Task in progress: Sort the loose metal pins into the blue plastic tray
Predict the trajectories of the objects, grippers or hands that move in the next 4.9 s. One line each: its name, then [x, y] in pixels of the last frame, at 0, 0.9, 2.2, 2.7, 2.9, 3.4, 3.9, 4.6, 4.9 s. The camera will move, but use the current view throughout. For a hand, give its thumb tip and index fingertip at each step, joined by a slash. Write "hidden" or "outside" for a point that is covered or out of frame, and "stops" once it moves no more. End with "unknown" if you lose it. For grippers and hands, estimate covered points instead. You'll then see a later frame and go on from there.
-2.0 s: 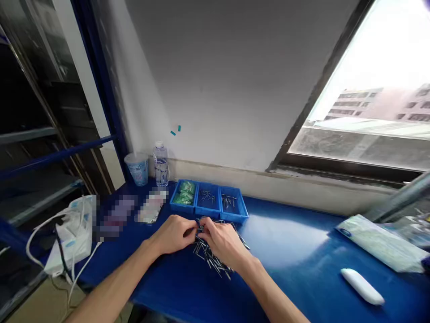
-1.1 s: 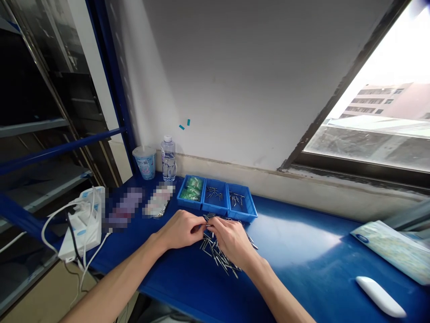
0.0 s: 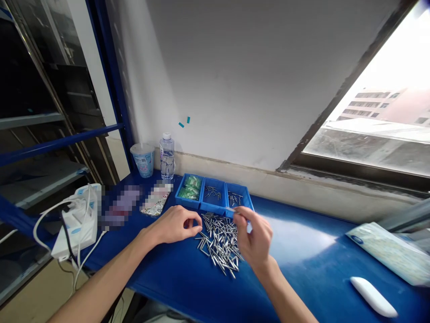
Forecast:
left hand: [201, 228]/[201, 228] [190, 235]/[192, 238] [204, 217]/[204, 224] [201, 222]/[198, 230] [199, 220]/[197, 228] [201, 223]/[198, 229] [199, 217]/[197, 222] [201, 223]/[199, 226] [201, 225]/[198, 231]
right hand: [237, 212]/[230, 212] [206, 227]/[207, 232] [212, 219]/[211, 221] [209, 221]/[209, 224] [207, 224]/[207, 223] [210, 221]/[208, 223] [206, 218]/[206, 215] [207, 221]/[204, 223] [209, 221]/[210, 228]

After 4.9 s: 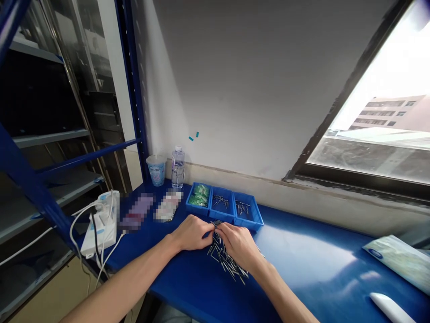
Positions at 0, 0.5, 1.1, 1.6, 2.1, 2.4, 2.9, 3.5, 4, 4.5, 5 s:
silver metal pin: [215, 228] [214, 226] [215, 228] [217, 228] [215, 230] [214, 229] [214, 228] [214, 228] [233, 216] hidden hidden
left hand: [211, 232]/[207, 237] [210, 228]/[208, 234] [211, 230]/[209, 235] [212, 233]/[208, 239] [210, 233]/[206, 238] [210, 233]/[206, 238] [210, 231]/[207, 236] [211, 231]/[208, 237] [215, 236]/[210, 232] [212, 256]/[210, 244] [212, 244]/[210, 240]
right hand: [218, 228]/[219, 236] [216, 227]/[215, 229] [218, 228]/[217, 231] [219, 232]/[219, 235] [219, 230]/[220, 239] [218, 232]/[217, 236] [216, 230]/[214, 231] [218, 230]/[216, 231] [237, 219]/[234, 220] [254, 213]/[253, 204] [230, 227]/[223, 226]

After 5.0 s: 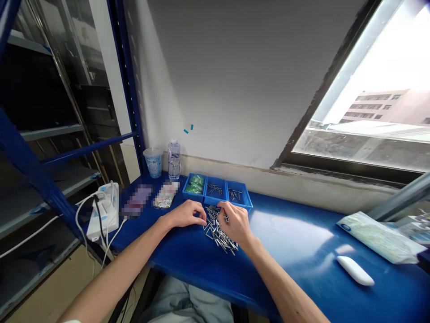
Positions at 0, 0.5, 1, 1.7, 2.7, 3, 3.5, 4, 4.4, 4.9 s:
left hand: [207, 225]/[206, 222] [213, 222]/[211, 210] [213, 221]/[209, 210] [206, 211]/[211, 214] [206, 211]/[208, 216] [206, 211]/[206, 218] stops
right hand: [223, 208]/[216, 209] [214, 213]/[209, 217] [211, 214]/[205, 218] [216, 209]/[210, 213] [213, 209]/[211, 214] [214, 209]/[211, 214] [211, 210]/[209, 211] [211, 211]/[211, 214] stops

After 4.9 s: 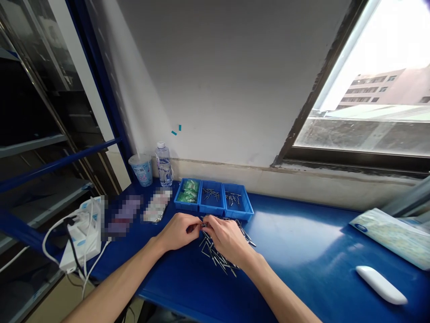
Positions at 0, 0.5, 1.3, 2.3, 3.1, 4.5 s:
silver metal pin: [203, 224] [203, 225] [238, 198] hidden hidden hidden
left hand: [198, 227]/[199, 234] [200, 229]/[196, 236] [202, 220]/[204, 215] [203, 224]/[204, 224] [199, 221]/[199, 222] [197, 222]/[199, 229]
right hand: [205, 225]/[205, 228] [204, 230]/[206, 231] [239, 203]/[232, 199] [211, 222]/[209, 227] [205, 225]/[202, 222] [208, 221]/[207, 227]

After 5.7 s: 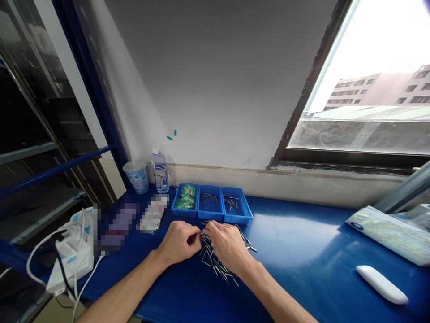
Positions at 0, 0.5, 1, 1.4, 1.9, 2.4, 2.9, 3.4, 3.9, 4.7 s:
silver metal pin: [202, 232] [202, 233] [204, 232] [203, 232] [203, 231] [203, 233] [204, 231] [223, 195] hidden hidden
left hand: [197, 234]/[196, 243] [196, 234]/[198, 241] [196, 235]/[195, 244] [197, 234]/[196, 242] [197, 235]/[195, 242] [196, 234]/[197, 241] [199, 234]/[201, 240] [202, 232]/[205, 228] [201, 232]/[201, 234] [208, 228]/[213, 232]
right hand: [206, 227]/[208, 236] [205, 232]/[206, 235] [205, 232]/[204, 233] [207, 231]/[208, 238] [208, 231]/[208, 237] [205, 234]/[207, 236] [206, 233]/[207, 237] [231, 205]/[229, 198] [216, 224]/[210, 225] [215, 227]/[213, 230]

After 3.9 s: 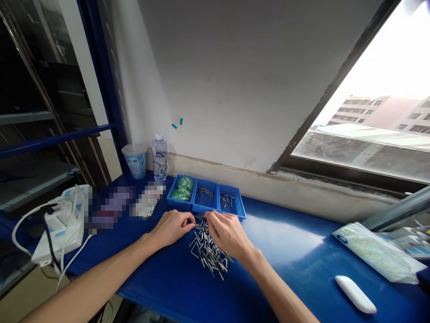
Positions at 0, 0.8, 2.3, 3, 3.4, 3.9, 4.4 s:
silver metal pin: hidden [203, 221] [203, 223] [202, 224] [202, 224] [201, 222] [236, 199]
left hand: [192, 224]/[193, 226] [201, 221]/[205, 225] [196, 226]/[192, 231] [197, 226]/[192, 232] [197, 226]/[194, 232] [196, 226]/[191, 232] [197, 215]/[199, 217]
right hand: [209, 218]/[203, 219] [208, 221]/[205, 224] [206, 223]/[208, 231] [205, 224]/[205, 230] [205, 224]/[207, 229] [203, 224]/[204, 233] [241, 205]/[235, 207]

